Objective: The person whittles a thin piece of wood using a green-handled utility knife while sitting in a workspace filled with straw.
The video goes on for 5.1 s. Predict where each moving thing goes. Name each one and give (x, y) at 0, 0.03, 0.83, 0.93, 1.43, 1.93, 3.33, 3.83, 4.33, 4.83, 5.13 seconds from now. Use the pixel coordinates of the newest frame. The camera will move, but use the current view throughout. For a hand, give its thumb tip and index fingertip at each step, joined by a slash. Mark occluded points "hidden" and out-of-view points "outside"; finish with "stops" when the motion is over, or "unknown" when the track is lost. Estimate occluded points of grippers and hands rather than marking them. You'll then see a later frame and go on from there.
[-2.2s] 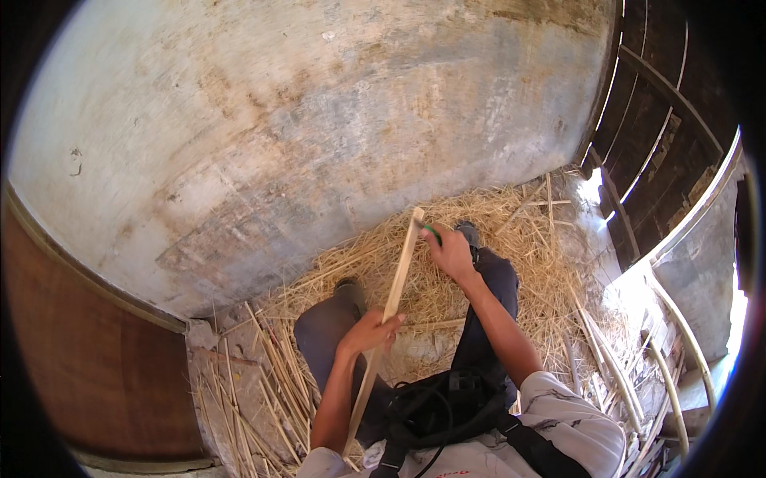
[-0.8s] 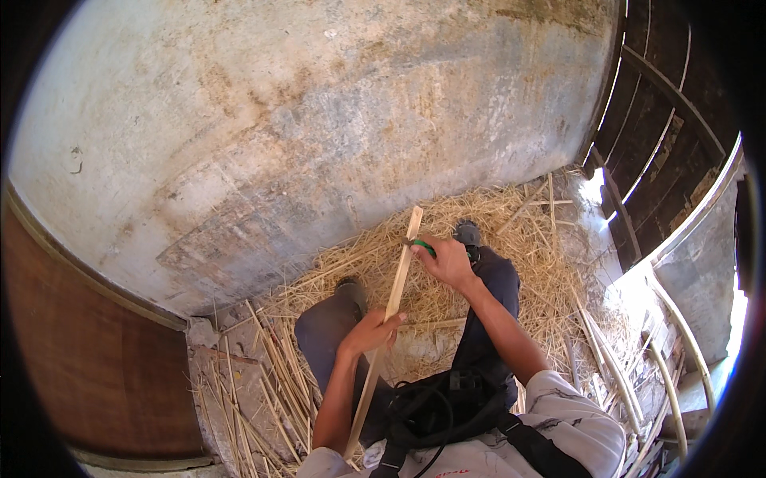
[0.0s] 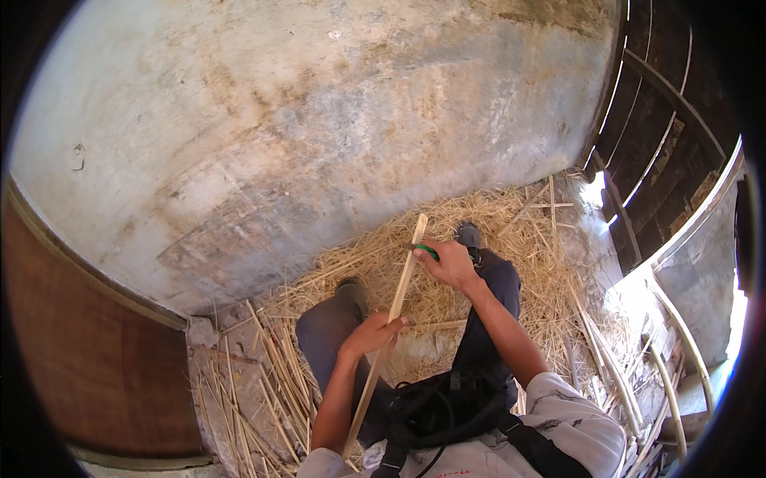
thin flat wooden strip: (394, 315) (394, 315) (393, 316) (397, 318) (393, 315) (380, 312) (384, 313) (399, 322) (388, 310) (379, 306) (380, 306)
green-handled utility knife: (427, 249) (430, 246) (430, 248) (440, 235) (425, 265) (408, 286) (411, 285) (439, 238) (424, 259) (410, 290) (416, 269)
left hand: (406, 322)/(398, 334) (407, 321)/(398, 334) (406, 324)/(396, 337) (408, 327)/(398, 339) (407, 320)/(397, 334) (394, 305)/(389, 320) (398, 308)/(392, 323) (410, 329)/(405, 343) (402, 303)/(398, 310) (403, 301)/(397, 297) (403, 303)/(395, 300)
right hand: (418, 249)/(421, 244) (419, 248)/(423, 243) (419, 250)/(424, 246) (431, 234)/(434, 232) (411, 268)/(414, 267) (398, 294)/(401, 287) (399, 292)/(402, 287) (429, 237)/(432, 239) (412, 262)/(417, 260) (401, 299)/(405, 292) (405, 274)/(413, 272)

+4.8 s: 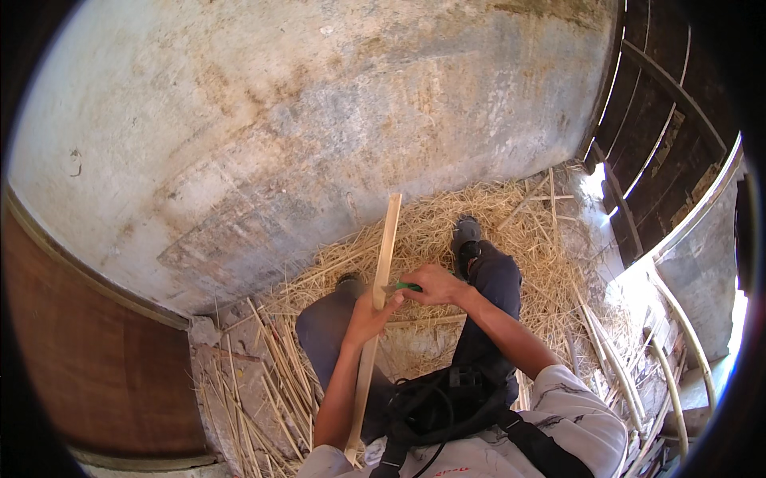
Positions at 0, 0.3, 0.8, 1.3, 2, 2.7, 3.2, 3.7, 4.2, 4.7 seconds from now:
thin flat wooden strip: (378, 302) (379, 302) (388, 303) (386, 305) (383, 302) (390, 311) (393, 313) (383, 314) (397, 313) (404, 316)
green-handled utility knife: (409, 286) (415, 264) (431, 236) (413, 258) (407, 275) (431, 233) (457, 222) (432, 233) (443, 231) (450, 231)
left hand: (403, 297)/(397, 292) (403, 299)/(394, 295) (406, 321)/(399, 314) (397, 316)/(393, 317) (390, 314)/(388, 316) (396, 325)/(394, 325) (399, 334)/(398, 331) (399, 312)/(384, 272) (404, 302)/(404, 293) (411, 314)/(403, 311)
right hand: (400, 294)/(405, 287) (404, 270)/(412, 267) (422, 235)/(424, 234) (406, 265)/(407, 257) (400, 283)/(403, 273) (420, 236)/(425, 231) (447, 217)/(449, 217) (426, 236)/(430, 214) (424, 230)/(432, 215) (430, 226)/(433, 223)

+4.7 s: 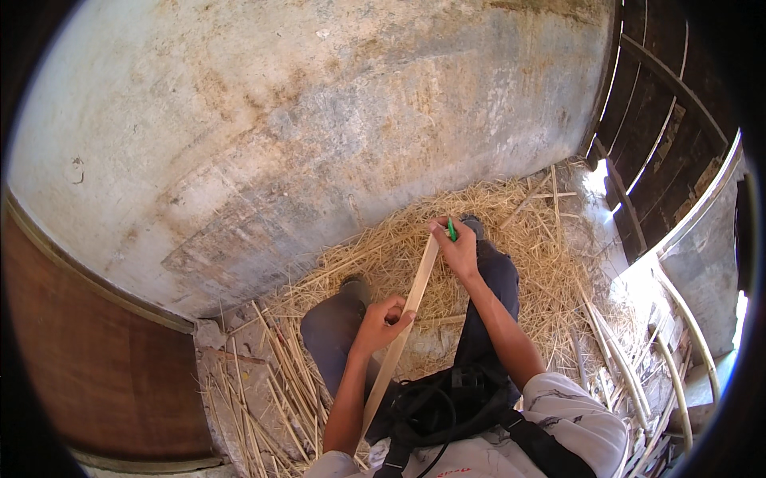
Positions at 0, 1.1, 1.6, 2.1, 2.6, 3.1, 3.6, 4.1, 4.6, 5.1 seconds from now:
thin flat wooden strip: (407, 317) (399, 318) (395, 317) (398, 320) (391, 304) (394, 295) (392, 297) (390, 304) (386, 322) (384, 328)
green-handled utility knife: (451, 231) (465, 228) (463, 227) (447, 235) (444, 234) (418, 271) (417, 271) stops
left hand: (414, 314)/(406, 312) (405, 308)/(402, 310) (396, 300)/(395, 309) (418, 331)/(419, 322) (400, 322)/(401, 327) (401, 295)/(404, 304) (399, 302)/(402, 311) (398, 315)/(402, 324) (394, 342)/(399, 351) (393, 353)/(395, 366)
right hand: (431, 226)/(434, 223) (446, 221)/(444, 216) (445, 221)/(438, 215) (424, 239)/(422, 232) (430, 232)/(429, 227) (406, 276)/(412, 270) (405, 277)/(416, 273) (404, 285)/(412, 277) stops

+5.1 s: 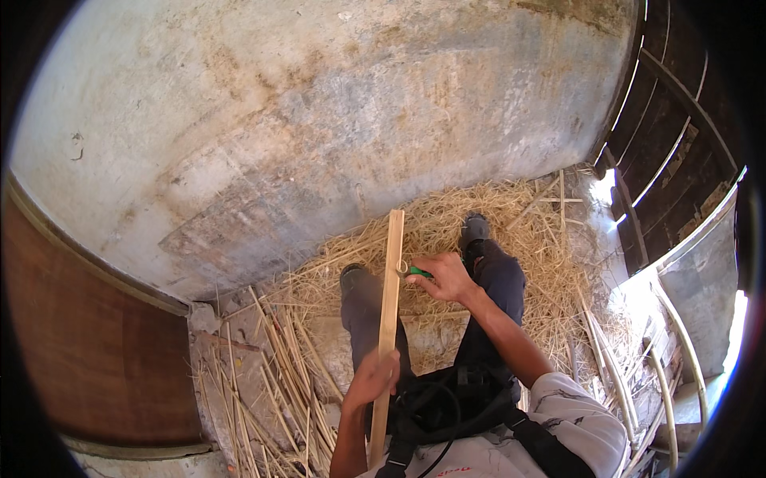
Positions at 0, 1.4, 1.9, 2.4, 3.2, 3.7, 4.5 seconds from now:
green-handled utility knife: (421, 272) (416, 307) (420, 287) (434, 256) (438, 256) (458, 232) (414, 310)
right hand: (409, 279)/(419, 272) (412, 320)/(415, 303) (413, 298)/(420, 285) (425, 265)/(430, 254) (430, 261)/(437, 255) (452, 233)/(453, 233) (410, 320)/(414, 307)

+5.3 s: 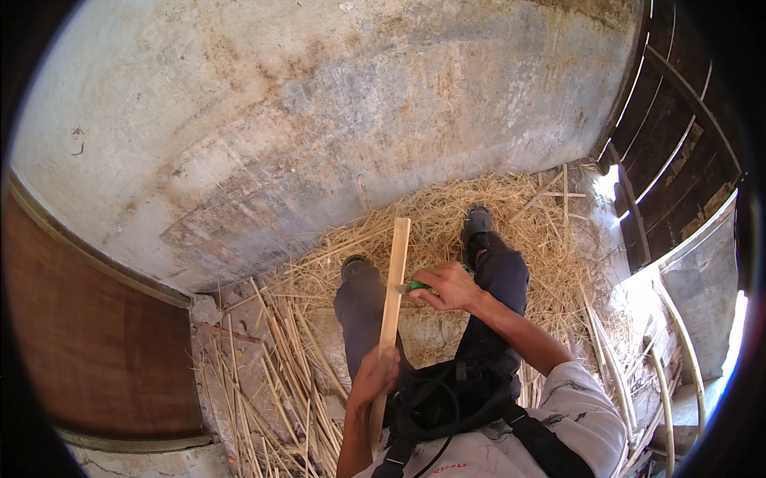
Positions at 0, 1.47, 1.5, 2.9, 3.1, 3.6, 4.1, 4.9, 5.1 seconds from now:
thin flat wooden strip: (389, 330) (390, 332) (390, 332) (411, 355) (396, 340) (379, 319) stops
green-handled utility knife: (419, 286) (424, 280) (424, 280) (473, 215) (462, 221) (416, 282) (406, 308) stops
left hand: (389, 348)/(397, 360) (393, 351)/(397, 363) (393, 351)/(397, 363) (401, 371)/(398, 382) (394, 364)/(393, 377) (384, 334)/(389, 348) unknown
right hand: (412, 297)/(418, 283) (417, 290)/(421, 278) (416, 291)/(421, 278) (463, 207)/(463, 213) (457, 218)/(457, 222) (410, 293)/(414, 281) (402, 320)/(407, 305) stops

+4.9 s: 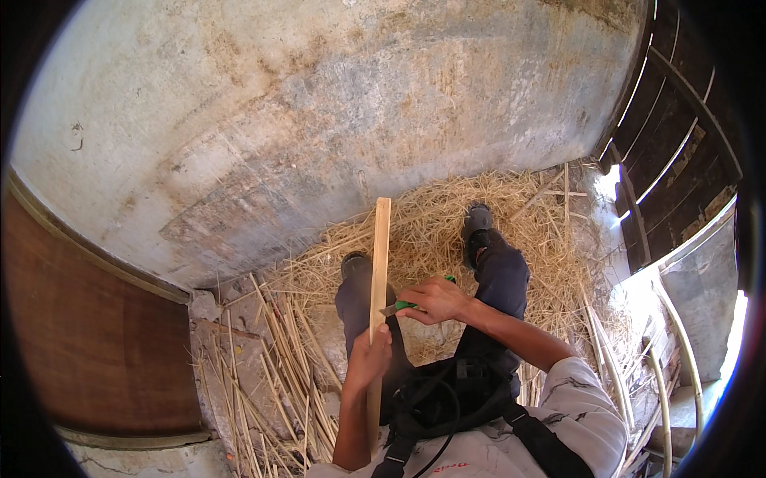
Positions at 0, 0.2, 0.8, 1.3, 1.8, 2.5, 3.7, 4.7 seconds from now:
thin flat wooden strip: (377, 317) (378, 316) (378, 317) (379, 318) (378, 321) hidden (403, 346) (383, 305)
green-handled utility knife: (406, 305) (405, 304) (408, 295) (409, 290) (412, 284) (418, 275) (465, 222) (417, 288)
right hand: (400, 316)/(406, 303) (399, 315)/(405, 302) (402, 308)/(406, 292) (403, 302)/(409, 287) (406, 293)/(412, 281) (411, 285)/(415, 271) (454, 215)/(458, 217) (408, 299)/(409, 284)

